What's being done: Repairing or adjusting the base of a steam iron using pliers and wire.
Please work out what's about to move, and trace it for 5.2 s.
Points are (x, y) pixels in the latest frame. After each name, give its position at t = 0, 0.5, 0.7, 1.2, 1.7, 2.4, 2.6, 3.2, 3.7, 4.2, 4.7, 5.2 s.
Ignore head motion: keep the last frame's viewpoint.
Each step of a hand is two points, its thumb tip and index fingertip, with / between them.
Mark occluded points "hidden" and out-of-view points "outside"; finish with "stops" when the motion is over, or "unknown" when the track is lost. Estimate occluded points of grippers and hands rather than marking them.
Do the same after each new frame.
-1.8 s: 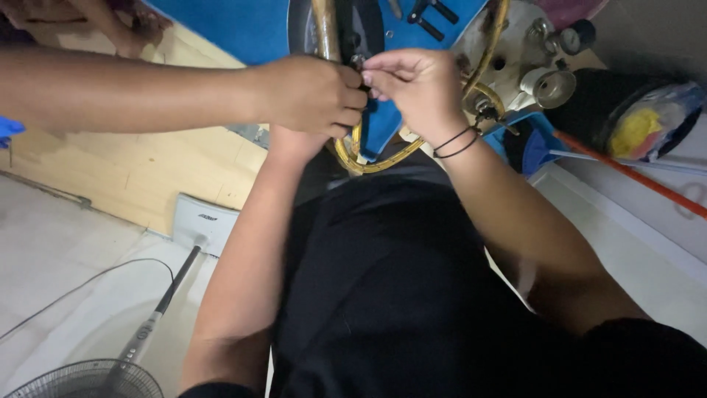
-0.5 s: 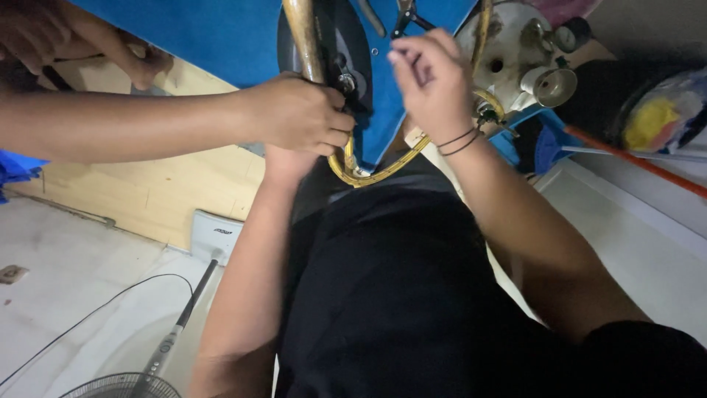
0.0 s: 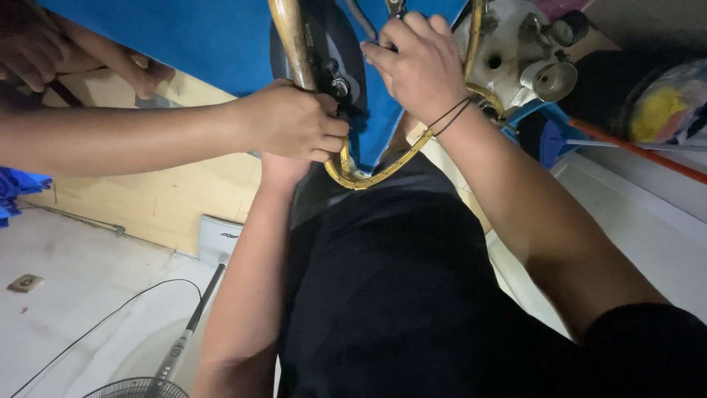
black two-pronged valve lever: (395, 18) (398, 26) (399, 16) (398, 65) (345, 73) (340, 79) (343, 79) (339, 73) (342, 76) (348, 86) stops
left hand: (303, 114)/(320, 95) (313, 112)/(320, 92) (336, 116)/(323, 107) (333, 118)/(323, 109) (333, 117)/(319, 111) (335, 118)/(321, 113) (334, 118)/(322, 113) (301, 128)/(309, 112) (306, 68)/(304, 45) (293, 57)/(286, 39) (311, 77)/(298, 65) (286, 105)/(316, 117)
right hand: (376, 60)/(369, 51) (382, 56)/(395, 23) (392, 37)/outside (399, 46)/(391, 51) (334, 67)/(333, 43) (319, 65)/(322, 64) (317, 63)/(313, 52) (319, 44)/(321, 41) (325, 53)/(328, 38) (349, 102)/(346, 80) (347, 97)/(345, 83) (342, 96)/(338, 82)

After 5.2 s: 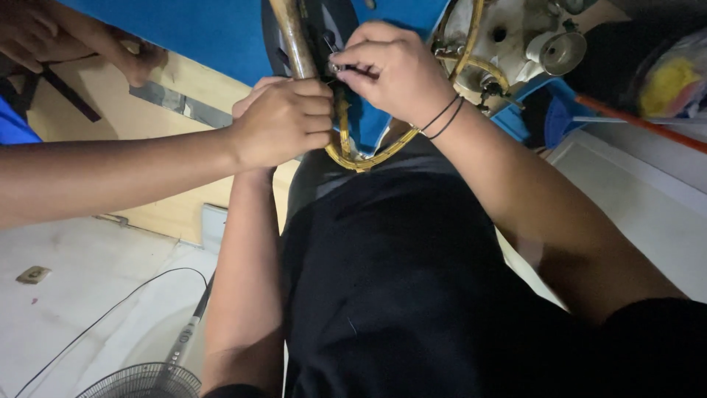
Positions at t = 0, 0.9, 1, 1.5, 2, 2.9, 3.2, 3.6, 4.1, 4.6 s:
black two-pronged valve lever: (340, 69) (347, 72) (342, 71) (347, 71) (347, 71) (354, 72) (354, 72) (360, 71) (359, 75) (353, 60)
left hand: (282, 87)/(312, 98) (303, 110)/(311, 93) (293, 106)/(301, 89) (302, 109)/(309, 92) (298, 106)/(300, 91) (323, 76)/(340, 36) (333, 71)/(346, 25) (321, 81)/(309, 24) (307, 43)/(315, 25) (318, 50)/(320, 24)
right hand: (339, 75)/(334, 60) (342, 78)/(340, 61) (341, 78)/(338, 62) (339, 77)/(339, 64) (341, 79)/(340, 64) (353, 81)/(347, 65) (353, 79)/(349, 64) (355, 79)/(350, 64) (357, 83)/(352, 68) (352, 49)/(350, 41)

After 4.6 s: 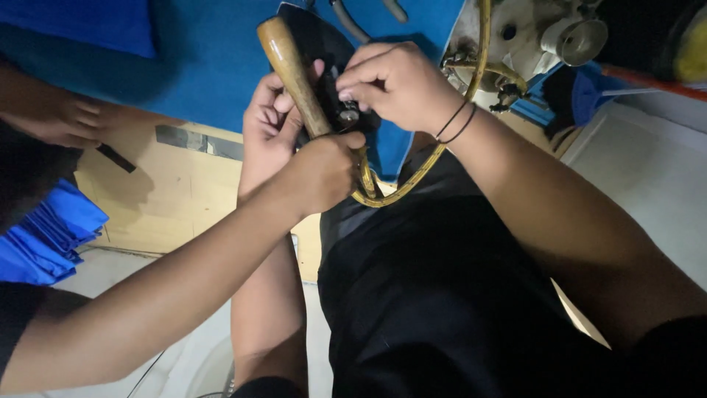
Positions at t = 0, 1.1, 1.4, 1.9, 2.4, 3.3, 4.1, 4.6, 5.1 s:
black two-pronged valve lever: (346, 99) (356, 95) (363, 93) (359, 94) (358, 98) (363, 111) (361, 105) (355, 105) (356, 111)
left hand: (308, 98)/(306, 72) (337, 107)/(351, 97) (362, 152)/(366, 148) (353, 152)/(356, 148) (357, 163)/(355, 163) (355, 176)/(344, 177) (341, 139)/(329, 94) (337, 130)/(330, 93) (333, 145)/(345, 132)
right hand: (342, 89)/(340, 82) (359, 82)/(356, 73) (373, 83)/(371, 77) (364, 76)/(360, 68) (347, 82)/(350, 58) (358, 121)/(356, 103) (357, 113)/(387, 93) (355, 113)/(386, 88) (356, 115)/(383, 98)

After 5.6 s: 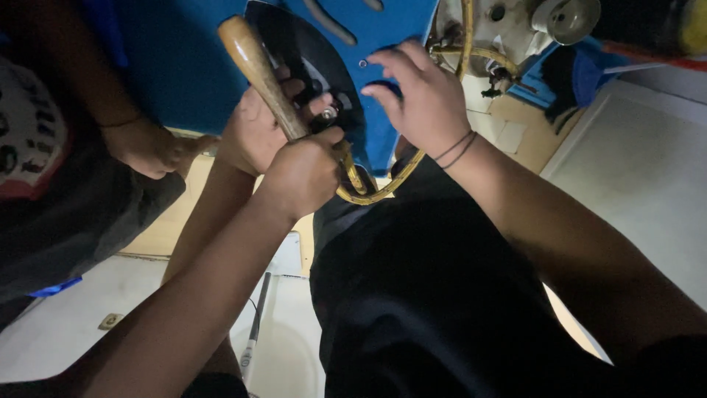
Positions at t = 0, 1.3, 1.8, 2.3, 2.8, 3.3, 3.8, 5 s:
black two-pronged valve lever: (335, 111) (333, 105) (347, 114) (340, 110) (342, 116) (339, 75) (335, 36) (336, 74)
small metal nut: (362, 63) (331, 103) (338, 114) (336, 109) (334, 115) stops
left hand: (320, 147)/(328, 110) (321, 137)/(319, 107) (323, 131)/(322, 108) (319, 136)/(314, 109) (310, 141)/(307, 110) (299, 159)/(281, 116) (291, 169)/(261, 141) (352, 154)/(344, 155)
right hand: (361, 95)/(376, 65) (342, 119)/(333, 115) (348, 117)/(342, 108) (357, 118)/(340, 110) (354, 130)/(336, 99) (335, 99)/(322, 87) (340, 67)/(331, 51) (345, 97)/(335, 71)

